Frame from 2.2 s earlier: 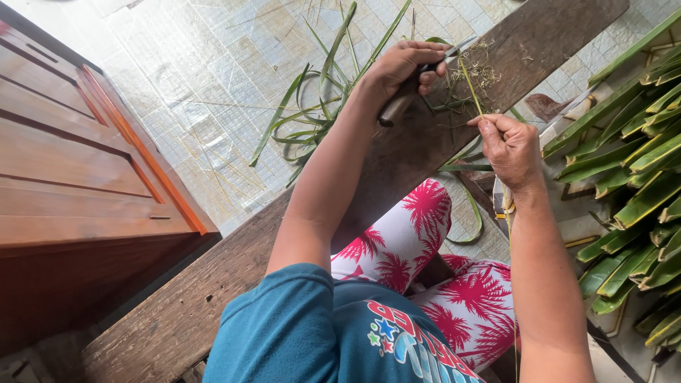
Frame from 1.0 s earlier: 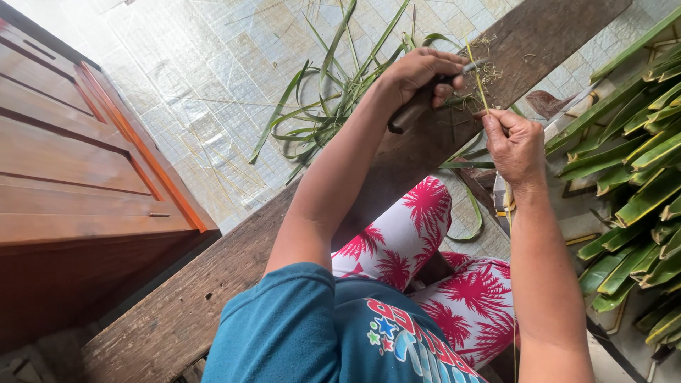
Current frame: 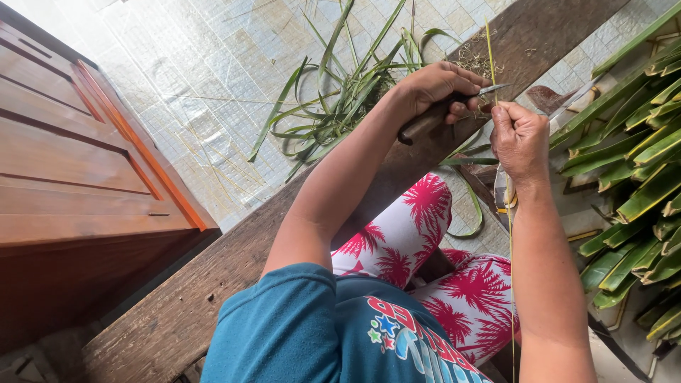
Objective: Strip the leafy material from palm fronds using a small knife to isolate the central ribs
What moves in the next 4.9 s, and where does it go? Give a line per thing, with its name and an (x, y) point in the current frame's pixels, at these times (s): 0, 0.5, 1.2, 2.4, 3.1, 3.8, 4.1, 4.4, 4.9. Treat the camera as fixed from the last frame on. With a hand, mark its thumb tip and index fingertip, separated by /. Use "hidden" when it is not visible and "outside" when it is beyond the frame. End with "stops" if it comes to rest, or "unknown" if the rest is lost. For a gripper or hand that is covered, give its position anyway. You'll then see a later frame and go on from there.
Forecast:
small wooden-handled knife: (449, 106) (419, 77) (453, 111) (416, 68) (450, 108) (424, 80) (406, 68) (452, 107) (448, 99)
left hand: (477, 90)/(490, 84) (449, 51)/(459, 46) (482, 93)/(493, 92) (437, 42)/(448, 37) (478, 91)/(491, 87) (453, 54)/(464, 49) (430, 34)/(443, 30) (481, 92)/(493, 85) (475, 83)/(487, 78)
right hand: (495, 112)/(487, 112) (484, 119)/(473, 120) (498, 109)/(490, 119) (480, 122)/(471, 128) (495, 110)/(487, 116) (486, 118)/(475, 122) (488, 116)/(478, 117) (498, 109)/(491, 108) (492, 111)/(484, 112)

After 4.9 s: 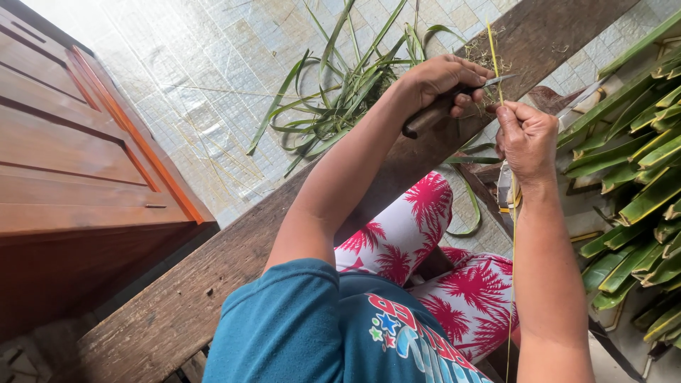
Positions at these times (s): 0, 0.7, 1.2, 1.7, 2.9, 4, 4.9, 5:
small wooden-handled knife: (453, 97) (431, 81) (461, 102) (457, 104) (447, 93) (463, 108) (426, 73) (422, 70)
left hand: (482, 81)/(493, 76) (464, 55)/(477, 52) (494, 84)/(509, 75) (487, 88)/(495, 87) (481, 74)/(484, 70) (492, 92)/(500, 89) (457, 47)/(467, 44) (450, 46)/(460, 39)

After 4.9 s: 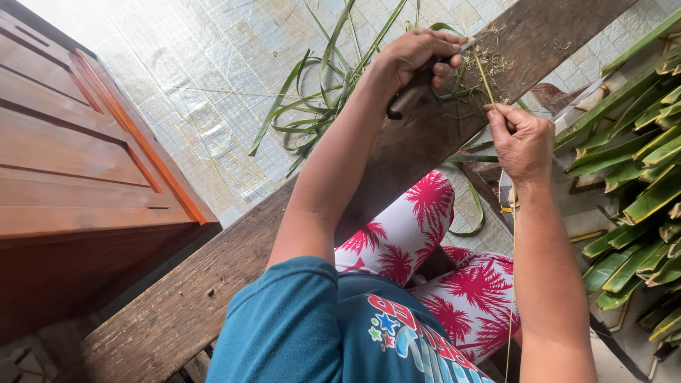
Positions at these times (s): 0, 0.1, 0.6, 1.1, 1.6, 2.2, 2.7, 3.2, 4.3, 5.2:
small wooden-handled knife: (427, 71) (422, 68) (408, 61) (463, 104) (458, 104) (448, 85) (429, 70) (438, 83) (427, 65) (464, 103)
left hand: (458, 45)/(468, 42) (451, 44)/(461, 36) (431, 23)/(444, 20) (494, 89)/(501, 92) (489, 89)/(498, 88) (479, 67)/(487, 65) (459, 47)/(461, 44) (473, 58)/(479, 52) (460, 40)/(469, 37) (495, 88)/(504, 84)
right hand: (494, 114)/(489, 103) (492, 116)/(488, 106) (494, 115)/(488, 108) (512, 102)/(505, 99) (506, 104)/(499, 106) (499, 109)/(493, 103) (494, 111)/(487, 111) (511, 104)/(500, 103) (498, 115)/(487, 116) (510, 105)/(505, 101)

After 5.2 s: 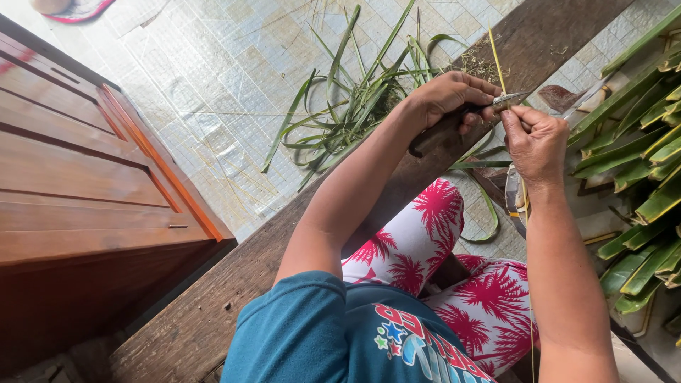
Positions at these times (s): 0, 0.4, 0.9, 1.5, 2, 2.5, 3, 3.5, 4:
small wooden-handled knife: (462, 115) (442, 97) (420, 89) (451, 110) (425, 87) (446, 112) (451, 116) (433, 98) (408, 81)
thin yellow palm rib: (526, 207) (525, 208) (525, 209) (522, 212) (519, 213) (519, 213) (513, 212) (509, 213) (518, 213)
left hand: (491, 98)/(500, 94) (469, 74)/(479, 73) (449, 53)/(461, 49) (479, 91)/(491, 87) (450, 62)/(461, 56) (477, 91)/(489, 87) (481, 98)/(488, 97) (458, 79)/(466, 73) (426, 57)/(431, 50)
right hand: (507, 113)/(501, 110) (498, 119)/(493, 113) (503, 114)/(500, 106) (503, 117)/(504, 107) (495, 123)/(492, 113) (505, 115)/(508, 108) (505, 119)/(503, 131) (497, 123)/(494, 127) (497, 120)/(498, 111)

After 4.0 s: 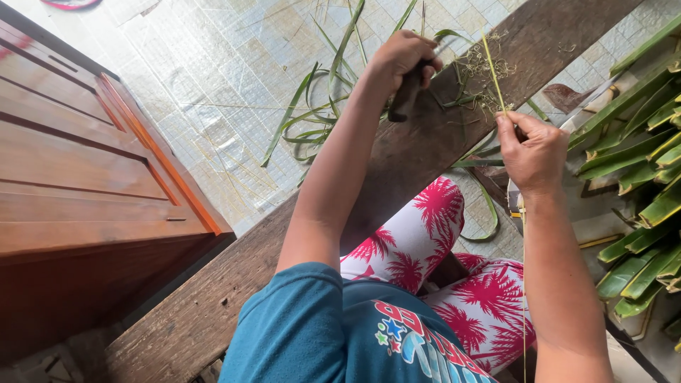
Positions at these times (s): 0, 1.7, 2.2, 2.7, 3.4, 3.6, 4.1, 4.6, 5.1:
small wooden-handled knife: (414, 77) (350, 75) (218, 138) (220, 186) (278, 133) (364, 149) (393, 178) stops
left hand: (433, 53)/(439, 45) (371, 73)/(368, 72) (220, 114)/(219, 122) (211, 173)/(210, 173) (275, 104)/(284, 103) (365, 118)/(368, 121) (401, 149)/(415, 152) (402, 151)/(417, 154) (400, 150)/(411, 152)

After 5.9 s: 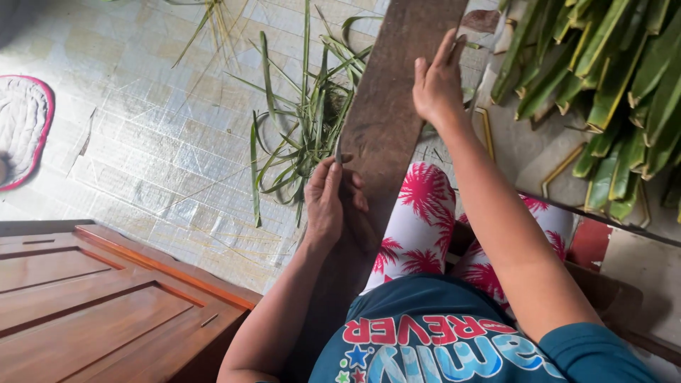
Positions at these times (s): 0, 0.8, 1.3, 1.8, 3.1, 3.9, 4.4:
small wooden-handled knife: (346, 200) (436, 113) (442, 117) (439, 115) (439, 114) (437, 115) (443, 131)
long green palm leaflet: hidden hidden outside outside outside (532, 72) (518, 47)
left hand: (335, 165)/(350, 156) (439, 73)/(455, 67) (448, 83)/(463, 79) (444, 80)/(459, 78) (442, 77)/(460, 76) (439, 74)/(455, 71) (452, 101)/(463, 103)
right hand: (421, 59)/(457, 33) outside (671, 114)/outside outside outside (612, 173)/(612, 157) (543, 118)/(531, 114)

